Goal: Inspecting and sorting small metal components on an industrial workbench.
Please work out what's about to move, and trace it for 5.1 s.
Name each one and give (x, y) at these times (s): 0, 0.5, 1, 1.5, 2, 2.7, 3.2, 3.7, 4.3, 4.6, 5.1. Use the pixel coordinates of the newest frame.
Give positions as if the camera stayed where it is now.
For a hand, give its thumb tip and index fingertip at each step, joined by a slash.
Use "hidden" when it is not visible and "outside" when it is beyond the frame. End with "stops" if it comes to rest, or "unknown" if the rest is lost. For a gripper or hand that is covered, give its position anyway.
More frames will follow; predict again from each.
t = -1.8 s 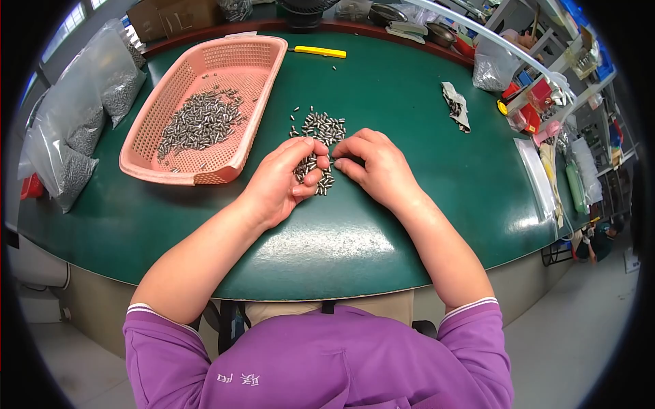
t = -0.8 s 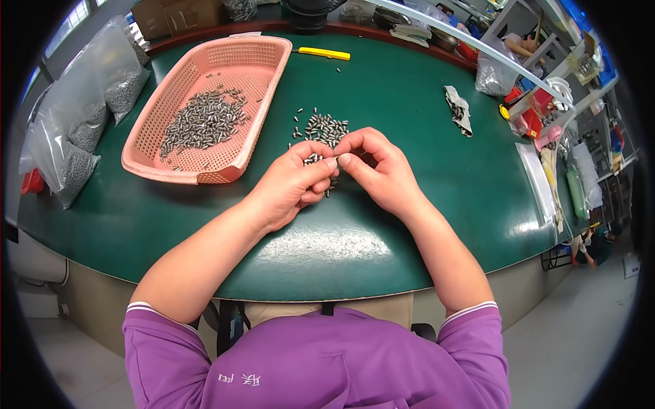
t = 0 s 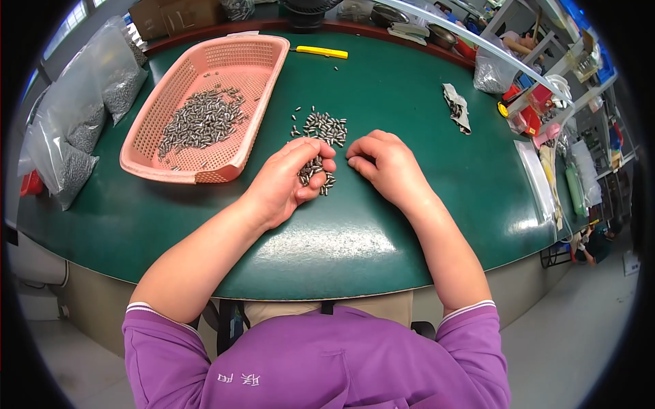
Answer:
handful of small metal pins: (310, 170) (311, 160) (307, 164) (307, 168) (311, 176) (308, 173) (311, 163) (312, 152) (320, 152) (313, 152) (309, 157)
left hand: (316, 144)/(328, 151) (334, 158)/(334, 155) (311, 139)/(324, 148) (312, 137)/(320, 149) (326, 151)/(328, 157) (320, 145)/(324, 151) (333, 158)/(332, 160) (312, 130)/(324, 140) (316, 128)/(329, 142) (312, 130)/(323, 142) (310, 132)/(321, 142)
right hand: (357, 158)/(355, 153) (340, 153)/(336, 154) (340, 163)/(338, 156) (345, 154)/(346, 149) (346, 150)/(345, 144) (344, 162)/(345, 154) (341, 158)/(338, 150) (349, 163)/(335, 153) (230, 311)/(206, 308) (226, 312)/(203, 307) (338, 149)/(333, 140)

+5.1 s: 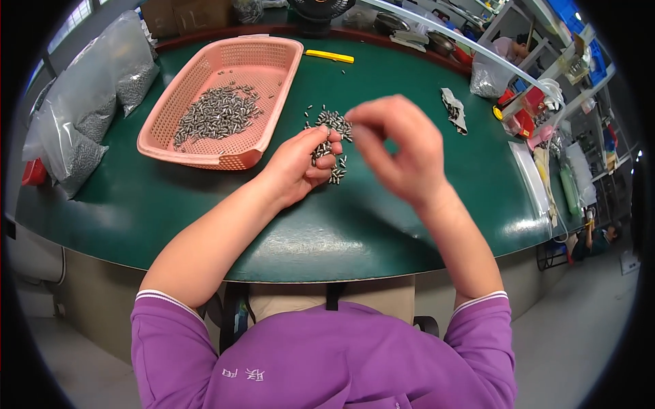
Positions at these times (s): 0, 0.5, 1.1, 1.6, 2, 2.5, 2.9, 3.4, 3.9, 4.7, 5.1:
pink plastic basket: (224, 102) (224, 102) (224, 102) (224, 102) (224, 102) (224, 102) (224, 102) (224, 102) (244, 84) (218, 77) (216, 82)
handful of small metal pins: (321, 150) (316, 149) (328, 153) (329, 167) (328, 162) (216, 59) hidden hidden hidden hidden hidden
left hand: (324, 127)/(333, 137) (323, 132)/(326, 133) (349, 156)/(349, 150) (339, 146)/(347, 155) (329, 139)/(345, 152) (222, 29)/(237, 38) (219, 52)/(220, 52) (247, 133)/(251, 104) (262, 147)/(272, 110) (275, 114)/(267, 88) (317, 142)/(311, 109)
right hand: (354, 138)/(351, 129) (354, 163)/(352, 157) (353, 151)/(348, 147) (358, 145)/(355, 138) (357, 146)/(353, 138) (360, 136)/(355, 129) stops

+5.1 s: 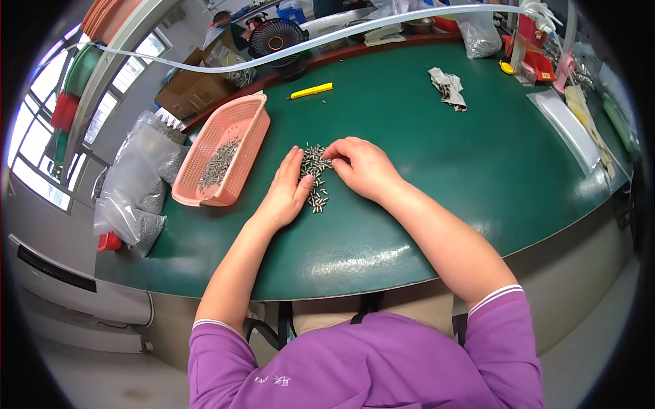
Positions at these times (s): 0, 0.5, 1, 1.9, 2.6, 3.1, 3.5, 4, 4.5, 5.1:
yellow utility knife: (311, 91) (311, 91) (310, 92) (352, 65) (340, 67) (330, 68) (330, 68) (330, 68) (323, 97) (301, 147)
left hand: (309, 177)/(299, 150) (321, 167)/(315, 145) (325, 163)/(316, 140) (319, 157)/(310, 136) unknown
right hand: (337, 159)/(331, 156) (345, 133)/(341, 124) (335, 85)/(325, 82) (378, 72)/(374, 64) (373, 63)/(371, 60) (342, 62)/(339, 58) (337, 85)/(336, 86) (354, 89)/(342, 83) (357, 95)/(348, 91) (346, 131)/(328, 127)

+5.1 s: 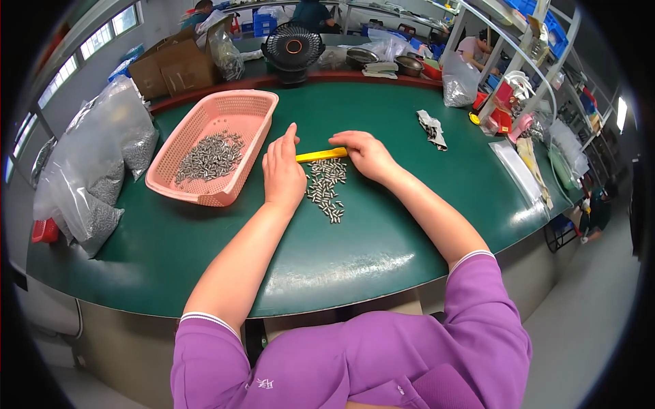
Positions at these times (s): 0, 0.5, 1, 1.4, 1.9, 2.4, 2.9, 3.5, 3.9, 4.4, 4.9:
left hand: (291, 161)/(292, 127) (278, 147)/(281, 122) (269, 175)/(273, 165) (280, 181)/(287, 158) (281, 182)/(283, 157) (283, 186)/(288, 158) (267, 173)/(267, 154) (302, 184)/(301, 175) (325, 199)/(324, 195) (321, 194)/(328, 201) (325, 200)/(327, 202)
right hand: (351, 149)/(335, 142) (364, 174)/(359, 169) (349, 198)/(342, 191) (365, 178)/(358, 170) (366, 183)/(362, 178) (344, 209)/(338, 204) (342, 205)/(338, 200) (349, 211)/(346, 207) (344, 204)/(343, 199) (346, 198)/(344, 191) (343, 205)/(343, 198)

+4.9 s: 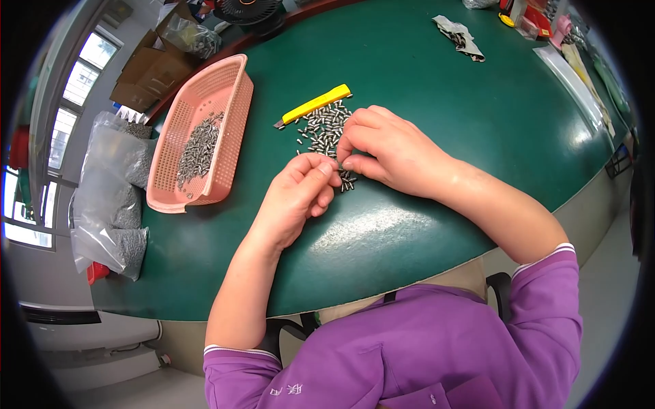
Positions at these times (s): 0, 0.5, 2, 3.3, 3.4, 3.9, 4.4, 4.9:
small bunch of metal pins: (322, 165) (320, 166) (307, 174) (316, 173) stops
left hand: (327, 165)/(334, 165) (315, 156)/(333, 164) (301, 149)/(319, 154) (313, 161)/(326, 164) (315, 163)/(327, 163) (326, 163)/(335, 171) (312, 156)/(331, 165) (335, 171)/(335, 164)
right hand: (355, 164)/(352, 155) (360, 163)/(355, 155) (355, 177)/(353, 172) (359, 190)/(360, 184) (352, 178)/(352, 170) (346, 149)/(338, 143) (357, 169)/(354, 161) (343, 165)/(338, 160)

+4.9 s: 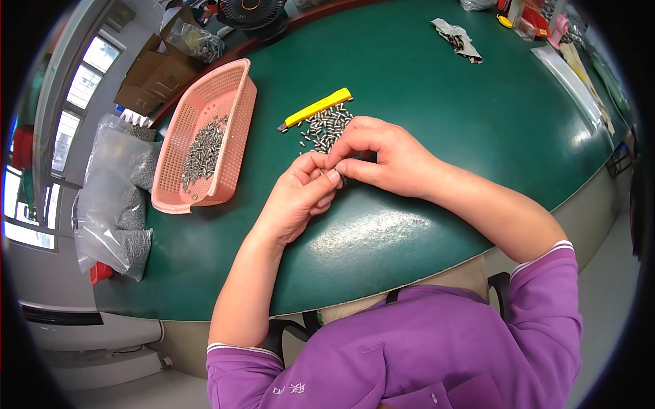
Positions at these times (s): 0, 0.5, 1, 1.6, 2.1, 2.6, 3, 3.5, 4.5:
left hand: (336, 172)/(336, 166) (311, 155)/(330, 164) (322, 160)/(331, 163) (317, 158)/(332, 168) (316, 157)/(329, 162) (331, 167)/(337, 166) (306, 153)/(325, 157) (329, 163)/(330, 163) (317, 158)/(325, 158)
right hand: (344, 166)/(340, 161) (355, 166)/(348, 161) (354, 169)/(354, 161) (354, 172)/(351, 166) (354, 179)/(353, 171) (346, 156)/(341, 149) (353, 174)/(348, 168) (351, 166)/(351, 158) (355, 168)/(353, 161)

